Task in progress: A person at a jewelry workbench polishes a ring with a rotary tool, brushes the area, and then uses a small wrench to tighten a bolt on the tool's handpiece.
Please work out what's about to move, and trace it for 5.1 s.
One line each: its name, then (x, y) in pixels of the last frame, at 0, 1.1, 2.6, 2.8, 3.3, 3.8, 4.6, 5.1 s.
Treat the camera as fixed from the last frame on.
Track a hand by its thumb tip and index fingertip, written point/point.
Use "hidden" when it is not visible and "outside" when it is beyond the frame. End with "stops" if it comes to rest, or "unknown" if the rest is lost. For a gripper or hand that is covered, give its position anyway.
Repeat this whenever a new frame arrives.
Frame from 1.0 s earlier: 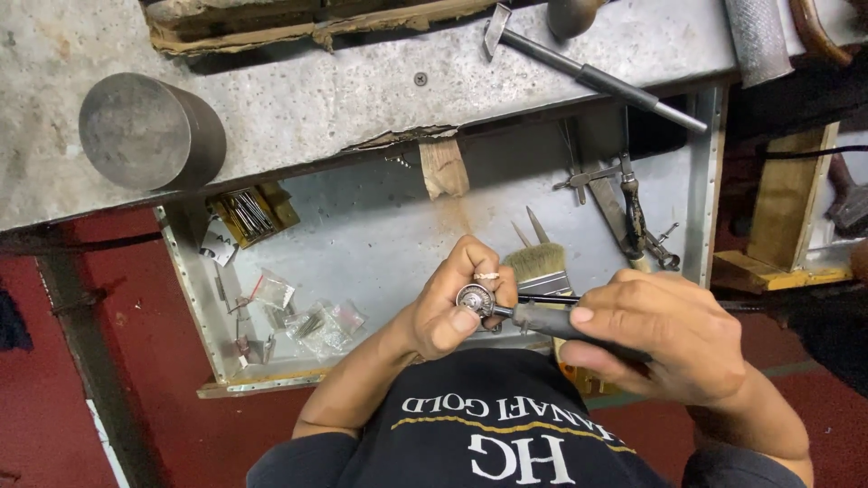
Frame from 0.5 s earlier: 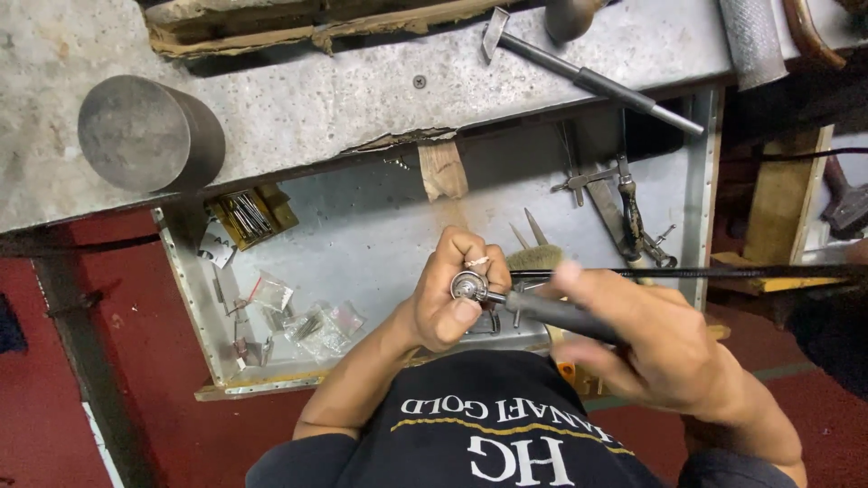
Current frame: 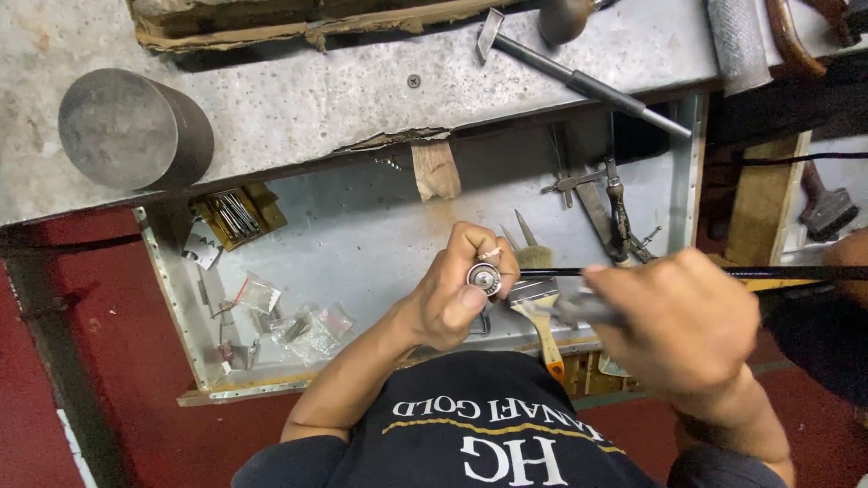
rotary tool handpiece with black flexible shaft: (483, 279) (452, 307) (528, 302) (529, 304) (553, 310) (504, 278) (516, 280) (483, 266)
chuck key wrench with gray handle: (586, 310) (626, 311) (632, 377) (627, 375) (609, 394) (639, 306) (555, 300) (587, 288)
small polishing bit: hidden (544, 292) (549, 315) (550, 314) (576, 310) (506, 277) (490, 268) (481, 263)
left hand: (485, 284)/(489, 269) (526, 298)/(475, 291) (569, 303)/(538, 272) (573, 306)/(540, 275) (581, 301)/(554, 278) (505, 297)/(517, 270) (523, 298)/(530, 274) (482, 265)/(492, 256)
right hand: (576, 301)/(578, 270) (553, 297)/(554, 292) (572, 329)/(574, 319) (574, 330)/(575, 313) (581, 341)/(572, 318) (631, 329)/(654, 293) (580, 336)/(590, 295) (590, 305)/(611, 283)

